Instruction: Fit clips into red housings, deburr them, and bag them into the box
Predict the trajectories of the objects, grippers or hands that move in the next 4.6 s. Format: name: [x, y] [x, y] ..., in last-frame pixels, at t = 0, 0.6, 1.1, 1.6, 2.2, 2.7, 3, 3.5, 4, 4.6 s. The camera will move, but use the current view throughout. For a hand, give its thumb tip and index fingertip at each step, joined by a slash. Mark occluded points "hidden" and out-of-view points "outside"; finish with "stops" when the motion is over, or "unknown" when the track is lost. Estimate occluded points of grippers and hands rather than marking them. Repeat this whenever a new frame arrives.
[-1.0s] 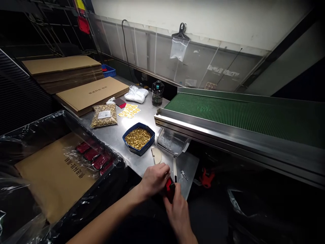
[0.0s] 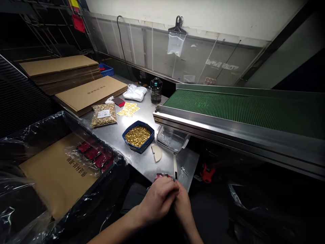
red and black plastic housing: [164, 194] [145, 228] [140, 222] [139, 222] [138, 209] [140, 189] [128, 176] [57, 139] [77, 140] [77, 140]
small clear plastic bag: [164, 177] [155, 218] [146, 219] [146, 211] [140, 212] [143, 195] [129, 182] [61, 139] [78, 141] [76, 142]
left hand: [176, 195]/[180, 196] [145, 213]/[166, 196] [138, 214]/[162, 216] [126, 236]/[150, 228] [131, 188]/[155, 201] [136, 200]/[137, 175] [135, 195]/[133, 181] [60, 136]/[54, 136] [81, 135]/[79, 135] [75, 143]/[79, 141]
right hand: [168, 185]/[166, 181] [180, 198]/[179, 203] [153, 219]/[151, 222] [152, 184]/[156, 198] [153, 219]/[145, 188] [149, 193]/[144, 194] [134, 191]/[129, 186] unknown

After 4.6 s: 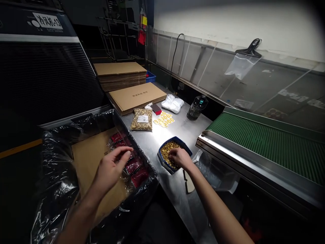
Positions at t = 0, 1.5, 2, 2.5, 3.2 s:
left hand: [131, 153]/[131, 149] outside unknown
right hand: [169, 155]/[170, 153] outside/[231, 238] unknown

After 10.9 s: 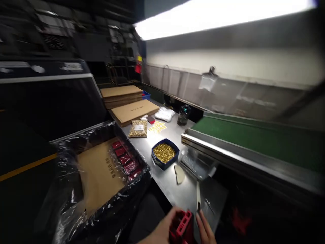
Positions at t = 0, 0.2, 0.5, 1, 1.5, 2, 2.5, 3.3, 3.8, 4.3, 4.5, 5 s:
red and black plastic housing: [182, 227] [178, 232] [187, 230] outside outside outside outside outside outside outside outside [187, 229]
left hand: outside/[191, 223] outside/[182, 211] outside/[182, 203] outside outside [185, 243]/outside [184, 243]/outside [182, 241]/[192, 242] [181, 238]/[190, 239] outside [186, 228]/[196, 239] outside/[185, 206]

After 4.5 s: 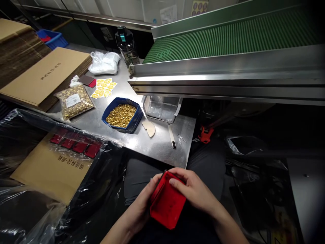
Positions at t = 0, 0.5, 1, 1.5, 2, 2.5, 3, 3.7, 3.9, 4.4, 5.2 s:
red and black plastic housing: [168, 200] [157, 177] [149, 182] [153, 196] [154, 199] [155, 200] [151, 199] [156, 201] [157, 199] [158, 198] [166, 214]
small metal clippers: [182, 140] [182, 140] [182, 139] [169, 171] [169, 174] [170, 175] [180, 169] [173, 173] [174, 173] [188, 166] [191, 154]
left hand: [154, 180]/[168, 176] [167, 193]/[152, 159] [162, 196]/[142, 163] [172, 214]/[145, 173] [168, 212]/[144, 177] [171, 214]/[146, 178] [171, 223]/[142, 172] [172, 214]/[146, 178] [167, 210]/[146, 178] [177, 218]/[148, 173] [158, 214]/[180, 192]
right hand: [171, 180]/[165, 173] [170, 165]/[166, 166] [184, 141]/[184, 140] [176, 180]/[169, 168] [177, 182]/[168, 169] [177, 185]/[169, 172] [185, 180]/[182, 167] [178, 181]/[171, 170] [177, 180]/[169, 169] [185, 169]/[178, 165] [188, 161]/[186, 152]

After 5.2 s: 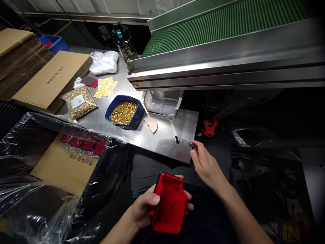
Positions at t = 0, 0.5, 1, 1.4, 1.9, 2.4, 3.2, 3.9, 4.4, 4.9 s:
red and black plastic housing: [169, 203] [168, 201] [168, 206] [169, 206] [170, 204] [171, 199] [172, 198] [172, 201] [175, 206] [180, 207]
small metal clippers: [193, 146] [188, 172] [166, 184] [166, 185] [180, 185] [168, 203] [168, 203] [169, 200] [171, 198] [183, 196]
left hand: [161, 202]/[183, 183] [158, 191]/[176, 182] [163, 199]/[177, 178] [163, 199]/[175, 178] [164, 205]/[174, 174] [173, 231]/[171, 175] [175, 232]/[173, 175] [175, 231]/[177, 176] [177, 232]/[181, 179] [176, 225]/[184, 180]
right hand: [191, 154]/[189, 145] [189, 177]/[186, 165] [174, 194]/[169, 181] [175, 194]/[170, 182] [184, 196]/[180, 183] [174, 212]/[168, 202] [176, 207]/[166, 203] [177, 208]/[167, 200] [180, 204]/[170, 198] [189, 199]/[181, 197]

